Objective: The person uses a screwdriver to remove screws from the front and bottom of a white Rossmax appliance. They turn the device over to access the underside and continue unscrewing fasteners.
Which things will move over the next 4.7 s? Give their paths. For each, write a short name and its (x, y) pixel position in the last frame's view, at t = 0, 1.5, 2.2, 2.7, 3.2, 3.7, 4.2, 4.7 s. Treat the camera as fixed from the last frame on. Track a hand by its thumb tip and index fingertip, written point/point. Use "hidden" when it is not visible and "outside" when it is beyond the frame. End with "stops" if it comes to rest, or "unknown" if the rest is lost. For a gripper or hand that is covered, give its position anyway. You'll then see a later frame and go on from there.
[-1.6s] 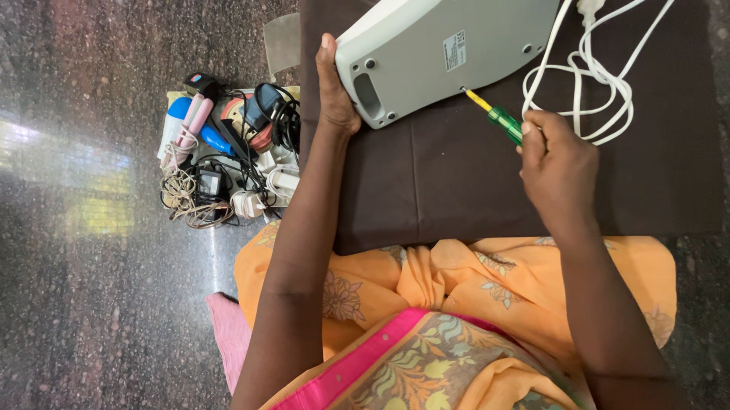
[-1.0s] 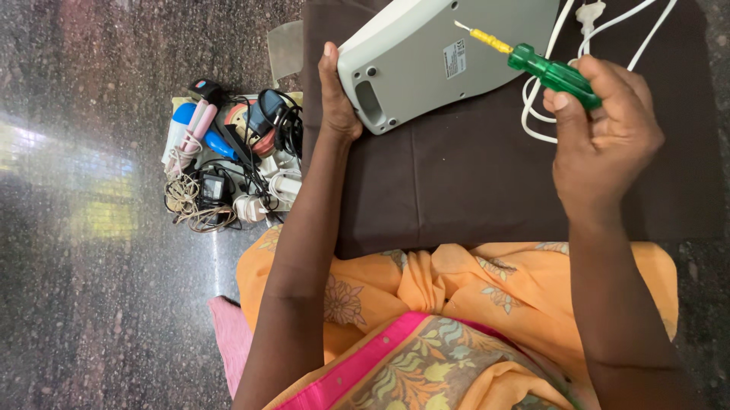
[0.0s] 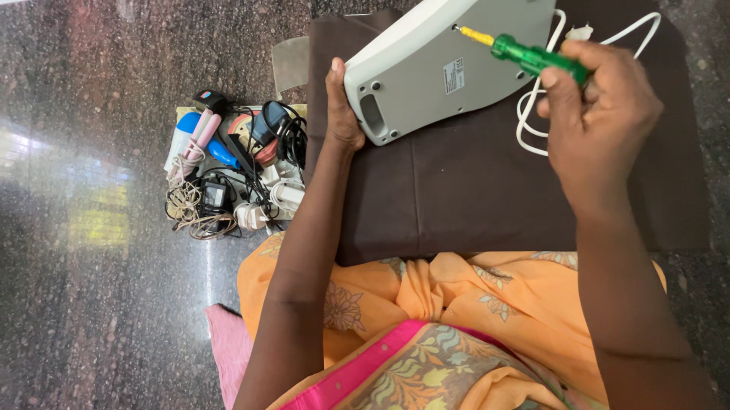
green and yellow screwdriver: (520, 54) (502, 70) (509, 71) (502, 67) (492, 73) (498, 70) (583, 51) (618, 116)
left hand: (333, 64)/(379, 59) (439, 85)/outside (445, 81)/outside (443, 81)/outside (443, 78)/outside (443, 76)/outside (445, 75)/outside (475, 49)/(429, 9)
right hand: (545, 69)/(562, 51) (517, 98)/(538, 79) (544, 69)/(538, 74) (521, 92)/(549, 104) (505, 108)/(507, 87) (508, 107)/(514, 83) (643, 57)/(623, 62) (641, 130)/(655, 114)

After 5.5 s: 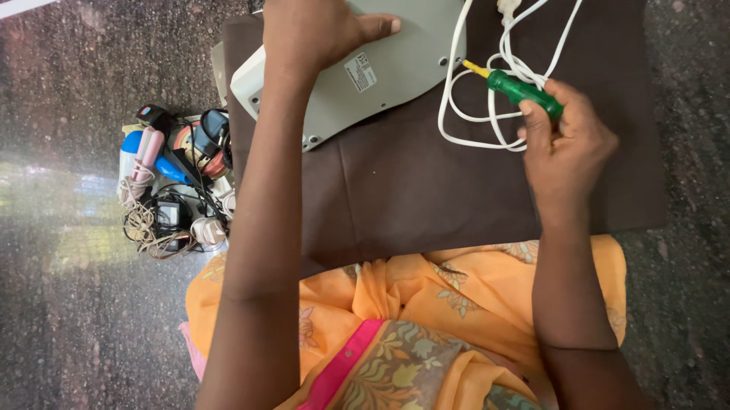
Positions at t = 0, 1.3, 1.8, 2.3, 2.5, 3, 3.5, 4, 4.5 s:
green and yellow screwdriver: (510, 88) (511, 91) (502, 90) (501, 88) (499, 91) (500, 87) (496, 91) (490, 93) (493, 97)
left hand: (394, 25)/(335, 19) (391, 23)/(339, 9) (391, 24)/(340, 11) (389, 24)/(338, 6) (389, 24)/(335, 11) (386, 26)/(330, 15) (384, 27)/outside stops
right hand: (531, 109)/(541, 92) (561, 86)/(550, 101) (540, 105)/(546, 95) (530, 106)/(534, 93) (528, 104)/(537, 91) (534, 91)/(536, 84) (533, 93)/(531, 100) (507, 118)/(513, 99) (504, 122)/(514, 99)

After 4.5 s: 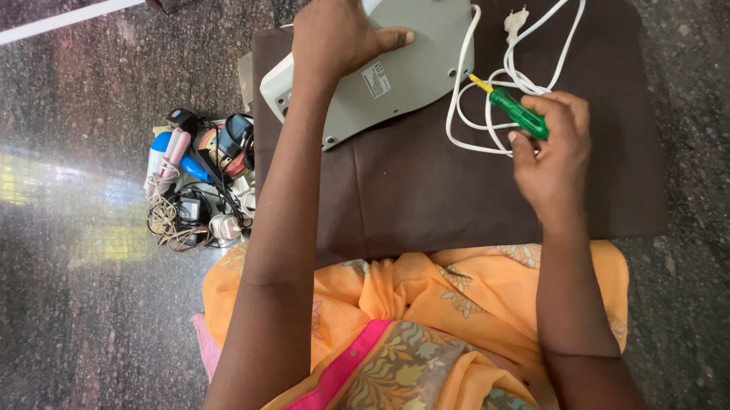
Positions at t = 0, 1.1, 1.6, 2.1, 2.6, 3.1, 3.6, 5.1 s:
white Rossmax nebulizer: (379, 66) (383, 65) (386, 65) (391, 65) stops
green and yellow screwdriver: (508, 105) (491, 110) (563, 70) (498, 35) (499, 3) (496, 5) (485, 11) (578, 40)
left hand: (406, 39)/(359, 6) (408, 42)/outside (411, 43)/outside (413, 47)/outside (416, 49)/outside (417, 50)/outside (419, 50)/outside (406, 65)/outside
right hand: (518, 128)/(528, 107) (494, 127)/(503, 109) (555, 100)/(566, 74) (507, 56)/(514, 37) outside (505, 9)/outside (500, 32)/(498, 13) (544, 62)/(564, 52)

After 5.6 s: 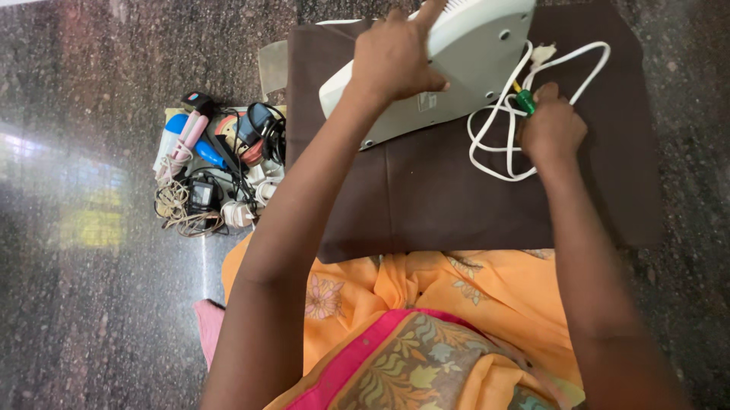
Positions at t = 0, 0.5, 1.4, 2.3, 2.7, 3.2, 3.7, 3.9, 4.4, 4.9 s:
white Rossmax nebulizer: (439, 75) (467, 120) (463, 170) (472, 146) (601, 80) (622, 84) (629, 83) (621, 81) (616, 72) (617, 63)
green and yellow screwdriver: (525, 100) (702, 75) (488, 123) (582, 112) outside (720, 132) (718, 144) outside outside outside
white power cord with plug: (516, 114) (655, 116) (439, 125) (449, 93) outside (674, 15) (685, 21) (695, 32) (684, 16) (689, 5)
left hand: (440, 86)/outside (449, 141)/(473, 86) (431, 233)/(432, 208) (398, 144)/(372, 102) (521, 29)/outside (562, 20)/(550, 20) outside (548, 57)/(524, 34) (560, 92)/(537, 37) (562, 87)/(534, 34)
right hand: (533, 118)/(544, 96) (665, 104)/(669, 81) (503, 143)/(505, 118) (580, 123)/(572, 117) (718, 112)/(713, 109) (702, 138)/(697, 135) (699, 151)/(701, 142) outside (713, 133)/(719, 125) (714, 124)/(716, 114)

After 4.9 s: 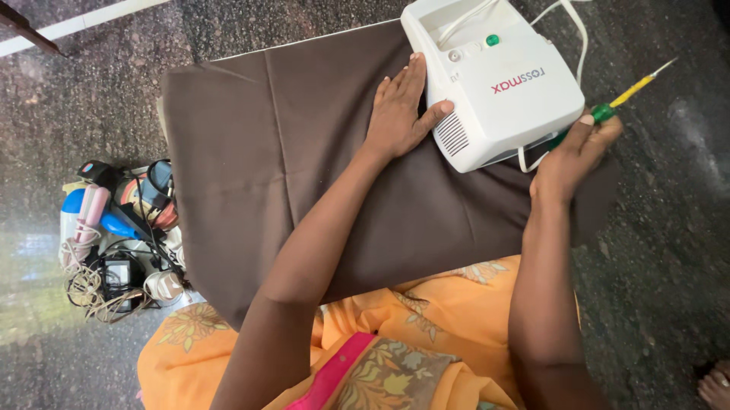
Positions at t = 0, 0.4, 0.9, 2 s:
green and yellow screwdriver: (605, 112) (604, 107) (597, 105) (594, 93)
left hand: (450, 105)/(416, 56) (451, 105)/(413, 54) (352, 117)/(325, 85) (266, 139)/(227, 111)
right hand: (590, 119)/(590, 109) (587, 114)/(590, 105) (584, 110)/(594, 99) (583, 102)/(586, 91)

